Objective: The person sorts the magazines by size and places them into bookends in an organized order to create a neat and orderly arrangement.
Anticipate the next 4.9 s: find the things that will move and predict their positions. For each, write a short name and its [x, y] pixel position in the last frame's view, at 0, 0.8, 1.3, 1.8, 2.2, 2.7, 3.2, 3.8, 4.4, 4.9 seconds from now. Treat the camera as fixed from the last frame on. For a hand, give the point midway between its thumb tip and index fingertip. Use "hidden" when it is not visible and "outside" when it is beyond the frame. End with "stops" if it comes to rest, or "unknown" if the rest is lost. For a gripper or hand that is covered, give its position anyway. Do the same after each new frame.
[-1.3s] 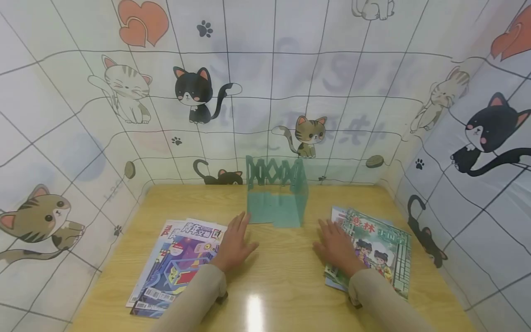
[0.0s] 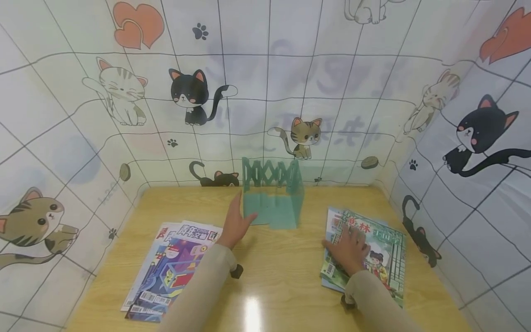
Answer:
left hand: [251, 202] [250, 184] stops
right hand: [337, 233] [336, 235] [334, 237] [332, 240] [333, 244] [334, 248] [332, 243] [333, 230] [333, 231] [336, 228]

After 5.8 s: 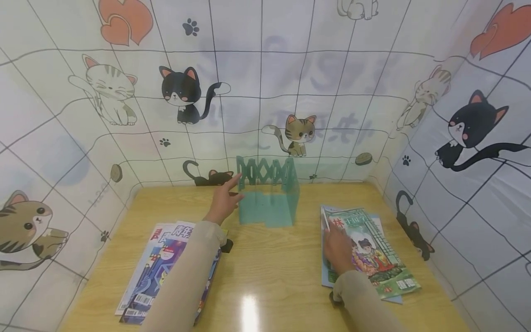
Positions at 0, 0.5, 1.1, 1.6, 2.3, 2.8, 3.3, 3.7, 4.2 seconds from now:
green illustrated-cover magazine: [366, 250] [362, 251] [355, 254] [349, 256] [341, 260] [333, 262] [328, 264] [319, 264] [300, 252]
right hand: [332, 226] [329, 229] [323, 237] [320, 243] [317, 253] [312, 256] [313, 263] [314, 262] [305, 238]

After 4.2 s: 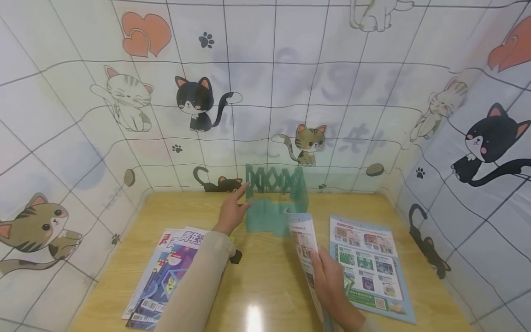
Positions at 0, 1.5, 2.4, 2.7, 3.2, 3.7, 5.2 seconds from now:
green illustrated-cover magazine: [309, 263] [300, 224] [300, 209] [302, 205] [309, 205] [312, 207] [289, 195]
right hand: [314, 249] [312, 209] [314, 195] [318, 193] [331, 196] [326, 197] [300, 211]

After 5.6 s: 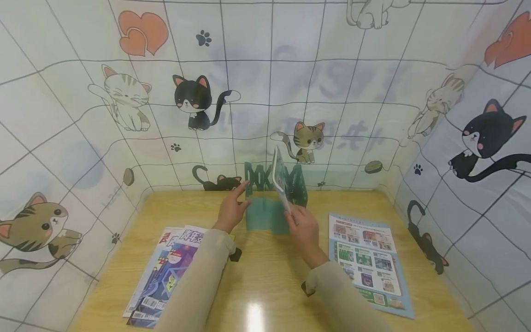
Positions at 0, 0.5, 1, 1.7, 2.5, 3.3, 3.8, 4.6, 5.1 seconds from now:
right hand: [290, 209] [285, 210] [286, 215] [297, 225] [313, 234] [326, 239] [333, 239] [336, 243] [341, 245]

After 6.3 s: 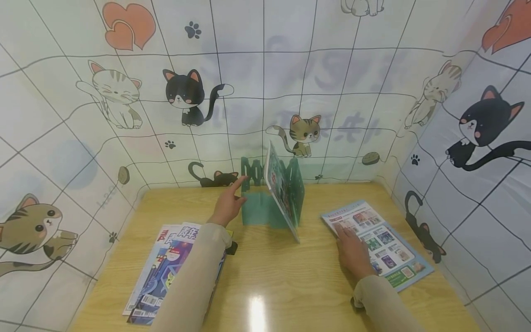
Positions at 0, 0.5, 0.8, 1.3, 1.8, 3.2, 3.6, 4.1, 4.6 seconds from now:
green magazine with light blue back cover: [374, 244] [376, 243] [377, 244] [376, 246] [373, 249] [352, 256] [347, 256] [342, 254] [323, 245]
right hand: [341, 232] [345, 231] [346, 229] [346, 234] [348, 237] [341, 251] [343, 251] [345, 255] [344, 248]

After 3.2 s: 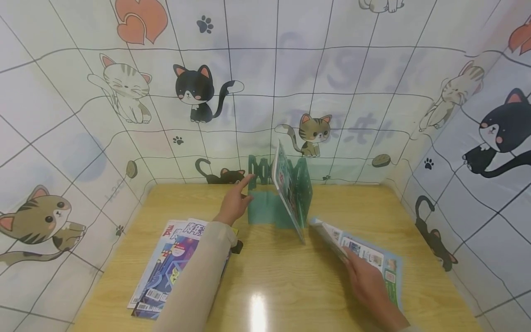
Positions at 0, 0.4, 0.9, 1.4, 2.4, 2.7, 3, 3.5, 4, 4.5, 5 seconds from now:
green magazine with light blue back cover: [360, 261] [356, 260] [351, 258] [331, 248] [329, 223] [327, 219] [326, 214] [325, 209] [320, 204] [307, 199] [300, 198]
right hand: [349, 254] [351, 255] [354, 260] [353, 253] [350, 220] [347, 214] [345, 211] [341, 210] [336, 203] [326, 205] [320, 209]

